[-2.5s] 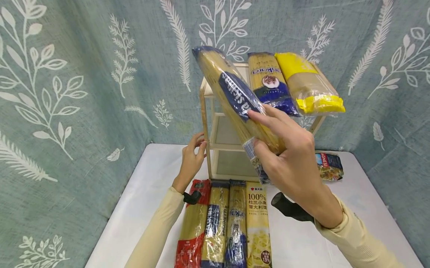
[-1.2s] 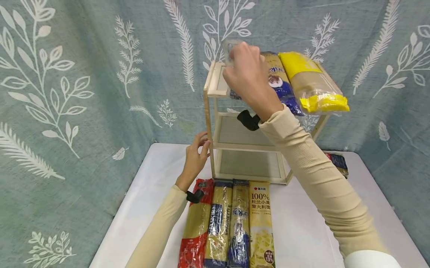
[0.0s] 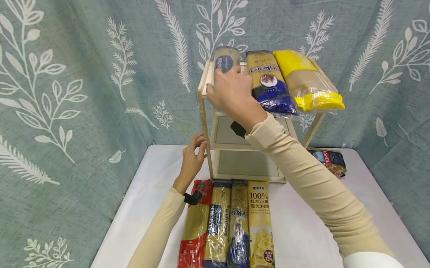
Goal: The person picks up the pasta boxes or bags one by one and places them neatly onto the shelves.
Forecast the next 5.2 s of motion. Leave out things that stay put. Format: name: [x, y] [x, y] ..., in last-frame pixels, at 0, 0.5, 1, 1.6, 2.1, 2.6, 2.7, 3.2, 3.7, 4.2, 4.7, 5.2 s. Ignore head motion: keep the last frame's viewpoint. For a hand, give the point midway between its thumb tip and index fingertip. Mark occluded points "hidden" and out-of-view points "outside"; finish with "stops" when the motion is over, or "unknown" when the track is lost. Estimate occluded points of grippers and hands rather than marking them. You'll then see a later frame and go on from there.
dark Agnesi short pasta bag: [326, 161] [326, 161] [326, 161] [326, 161] [326, 161] [326, 161] [326, 161] [326, 161] [326, 161] [326, 161] [326, 161] [317, 159]
right hand: [205, 78] [202, 85] [202, 100] [212, 107] [230, 128] [244, 146] [247, 151] [268, 167] [290, 178] [306, 178] [313, 170] [311, 161]

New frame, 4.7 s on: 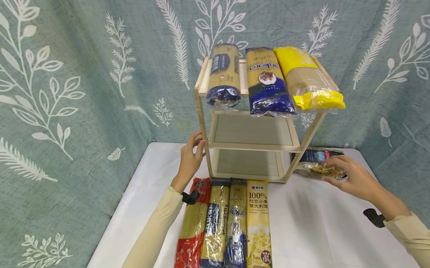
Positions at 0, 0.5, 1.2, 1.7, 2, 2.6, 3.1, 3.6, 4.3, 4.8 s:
dark Agnesi short pasta bag: [318, 163] [314, 160] [313, 159] [315, 167] [315, 172] [318, 181] [317, 188] [318, 198] [314, 206] [313, 201]
right hand: [313, 171] [312, 161] [316, 162] [314, 173] [315, 179] [310, 185] [308, 191] [310, 202] [313, 213] [315, 210]

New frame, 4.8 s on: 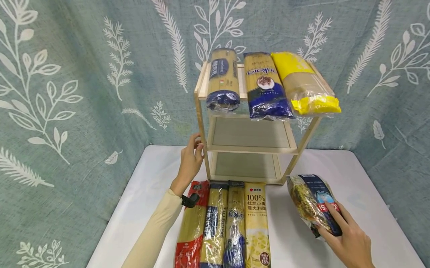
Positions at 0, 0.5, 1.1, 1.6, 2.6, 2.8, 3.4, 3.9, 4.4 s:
dark Agnesi short pasta bag: [314, 204] [308, 201] [304, 191] [293, 178] [271, 130] [268, 128] [271, 129] stops
right hand: [313, 212] [308, 212] [305, 204] [295, 190] [269, 132] [262, 127] [260, 127] [259, 132] [258, 132]

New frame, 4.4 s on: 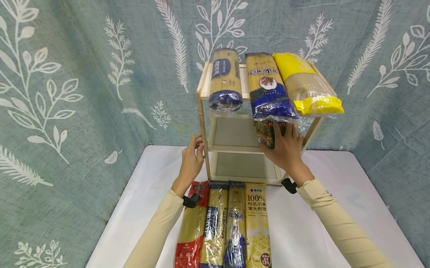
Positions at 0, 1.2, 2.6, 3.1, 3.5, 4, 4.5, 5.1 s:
right hand: [259, 132] [263, 153] [252, 198] [245, 213] [241, 228] [238, 237] [242, 234] [250, 233]

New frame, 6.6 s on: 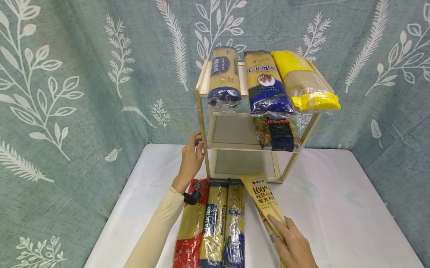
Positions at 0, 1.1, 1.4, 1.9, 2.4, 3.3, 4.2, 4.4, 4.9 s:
pale yellow 100% durum pasta bag: [270, 219] [268, 212] [267, 211] [268, 204] [266, 195] [250, 158] [240, 132] [239, 129] [238, 129]
left hand: [196, 136] [195, 136] [196, 136] [196, 136] [195, 136] [195, 137] [196, 137] [196, 137] [194, 150]
right hand: [265, 225] [266, 224] [266, 226] [266, 218] [262, 203] [244, 163] [229, 137] [225, 135] [220, 132]

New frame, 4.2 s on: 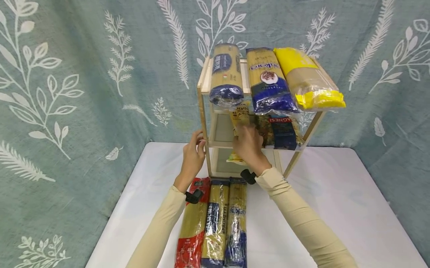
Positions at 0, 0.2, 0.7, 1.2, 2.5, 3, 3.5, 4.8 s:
narrow Ankara spaghetti bag: [236, 222] [236, 222] [236, 222] [236, 222] [236, 222] [243, 222] [242, 223] [247, 211]
left hand: [198, 135] [197, 136] [196, 148] [204, 177] [238, 237] [244, 237] [243, 238] [244, 227]
right hand: [230, 136] [227, 134] [221, 131] [250, 139] [306, 117] [301, 119] stops

